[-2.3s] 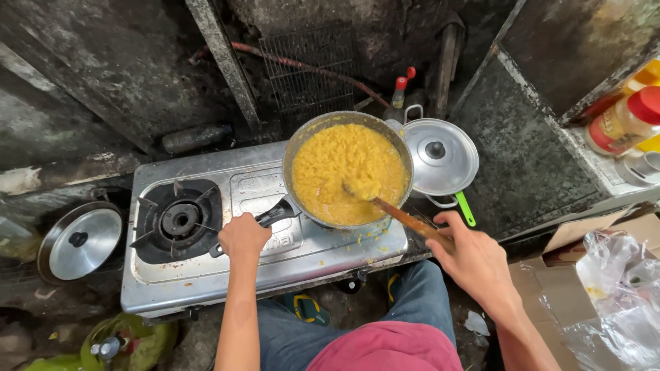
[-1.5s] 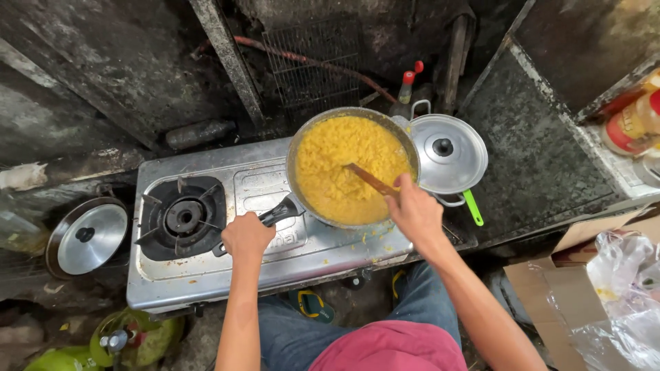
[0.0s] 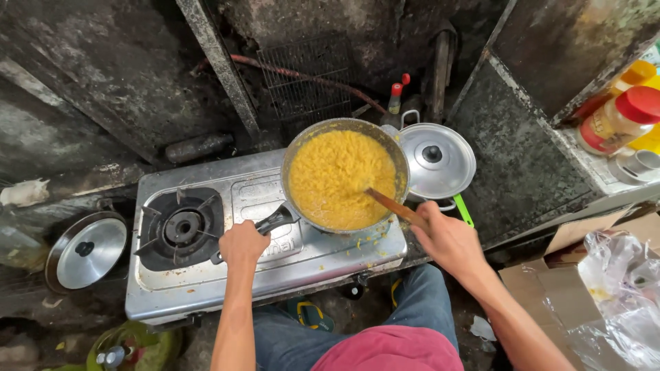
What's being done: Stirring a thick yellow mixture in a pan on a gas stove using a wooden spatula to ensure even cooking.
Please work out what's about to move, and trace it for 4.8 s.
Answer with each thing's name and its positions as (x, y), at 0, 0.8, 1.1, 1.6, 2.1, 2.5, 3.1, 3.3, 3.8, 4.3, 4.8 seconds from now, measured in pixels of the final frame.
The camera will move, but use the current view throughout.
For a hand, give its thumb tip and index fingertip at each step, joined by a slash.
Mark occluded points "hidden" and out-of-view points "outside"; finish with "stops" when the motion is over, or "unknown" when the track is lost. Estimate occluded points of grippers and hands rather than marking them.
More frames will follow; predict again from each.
wooden spatula: (400, 210) (417, 217) (387, 225) (365, 225) (356, 226) (357, 218) (389, 203) (412, 190) (412, 172) (403, 187) (411, 189)
right hand: (416, 231)/(425, 217) (449, 241)/(448, 214) (413, 248)/(409, 223) (381, 249)/(394, 236) (366, 266)/(383, 236) (382, 266)/(375, 262) (425, 250)/(422, 233) (469, 227)/(466, 212) (449, 192)/(452, 189) (445, 205)/(444, 198) (482, 212)/(473, 197)

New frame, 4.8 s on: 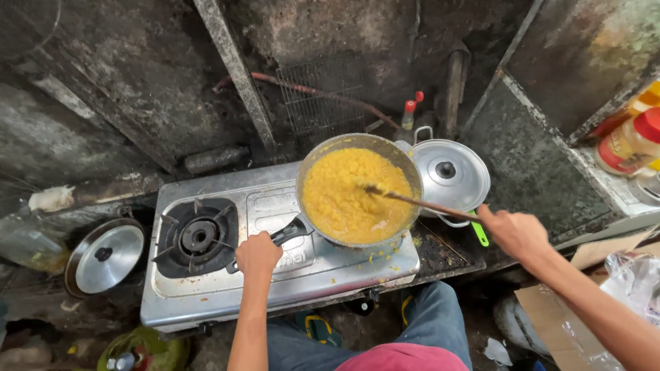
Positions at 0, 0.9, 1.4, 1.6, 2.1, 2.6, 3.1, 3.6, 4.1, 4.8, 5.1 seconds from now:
wooden spatula: (425, 204) (407, 228) (393, 225) (416, 196) (416, 201) (400, 221) (391, 207) (425, 182) (433, 220) (382, 230) (389, 228)
right hand: (497, 229)/(488, 213) (438, 250)/(436, 250) (458, 256)/(451, 250) (484, 230)/(476, 218) (456, 224)/(451, 220) (428, 250)/(422, 237) (455, 239)/(449, 234) (486, 212)/(481, 208) (480, 239)/(483, 244) (401, 271)/(401, 268) (410, 246)/(390, 258)

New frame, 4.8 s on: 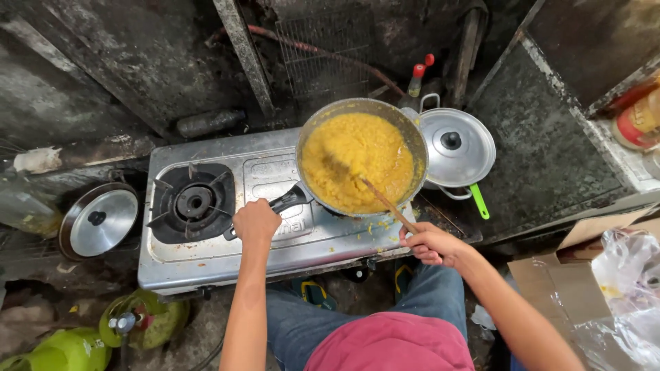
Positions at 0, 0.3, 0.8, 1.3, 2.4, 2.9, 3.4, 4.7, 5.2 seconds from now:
wooden spatula: (384, 201) (391, 199) (391, 184) (428, 172) (419, 148) (413, 157) (415, 175) (416, 202) (376, 209)
right hand: (402, 243)/(402, 240) (413, 218)/(390, 230) (427, 224)/(426, 197) (455, 207)/(463, 183) (454, 158)/(458, 151) (450, 167)/(452, 159) (457, 186)/(458, 179) (454, 212)/(460, 205) (387, 237)/(398, 229)

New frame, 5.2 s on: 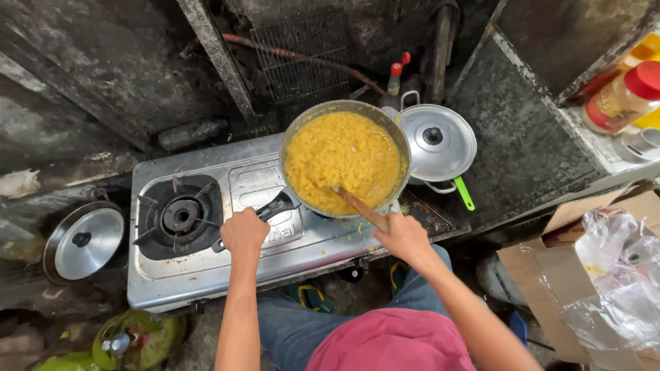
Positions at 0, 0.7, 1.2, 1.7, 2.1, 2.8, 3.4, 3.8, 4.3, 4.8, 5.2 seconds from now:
wooden spatula: (362, 208) (347, 191) (367, 205) (396, 179) (429, 160) (414, 128) (395, 139) (392, 149) (396, 167) (402, 167) (416, 123)
right hand: (374, 235)/(385, 226) (362, 223)/(369, 229) (388, 227)/(368, 231) (423, 219)/(418, 214) (464, 192)/(490, 188) (451, 127)/(453, 122) (428, 146)/(431, 135) (425, 156)/(429, 146) (430, 173)/(435, 167) (457, 168)/(461, 168) (477, 123)/(479, 125)

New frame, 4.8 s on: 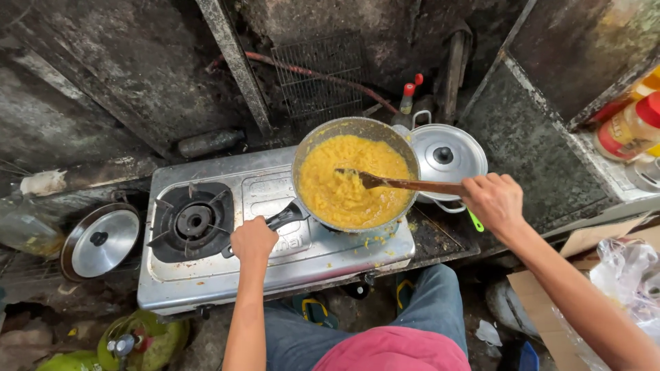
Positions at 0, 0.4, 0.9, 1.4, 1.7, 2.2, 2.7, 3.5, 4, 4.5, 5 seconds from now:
wooden spatula: (410, 184) (426, 143) (427, 158) (416, 181) (413, 179) (408, 183) (420, 163) (438, 193) (404, 217) (377, 220) (383, 210)
right hand: (465, 188)/(469, 189) (487, 145)/(488, 148) (471, 159)/(473, 160) (447, 196)/(454, 188) (447, 195)/(452, 183) (445, 197)/(450, 187) (478, 151)/(487, 164) (481, 196)/(483, 196) (435, 233)/(435, 228) (387, 247)/(407, 231) (400, 232)/(397, 242)

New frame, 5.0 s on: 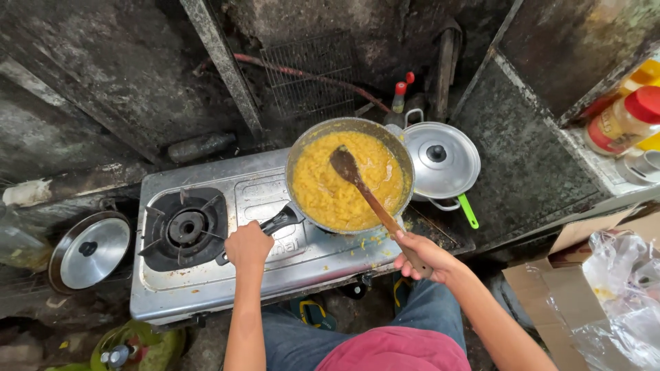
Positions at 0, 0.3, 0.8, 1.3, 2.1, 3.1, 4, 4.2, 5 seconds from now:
wooden spatula: (379, 210) (398, 208) (435, 186) (378, 198) (401, 203) (397, 194) (415, 221) (416, 201) (404, 219)
right hand: (397, 232)/(394, 242) (423, 241)/(421, 239) (473, 220)/(501, 216) (400, 237)/(409, 232) (447, 247)/(453, 235) (434, 221)/(433, 206) (463, 245)/(458, 225) (459, 226)/(464, 207) (423, 258)/(429, 258)

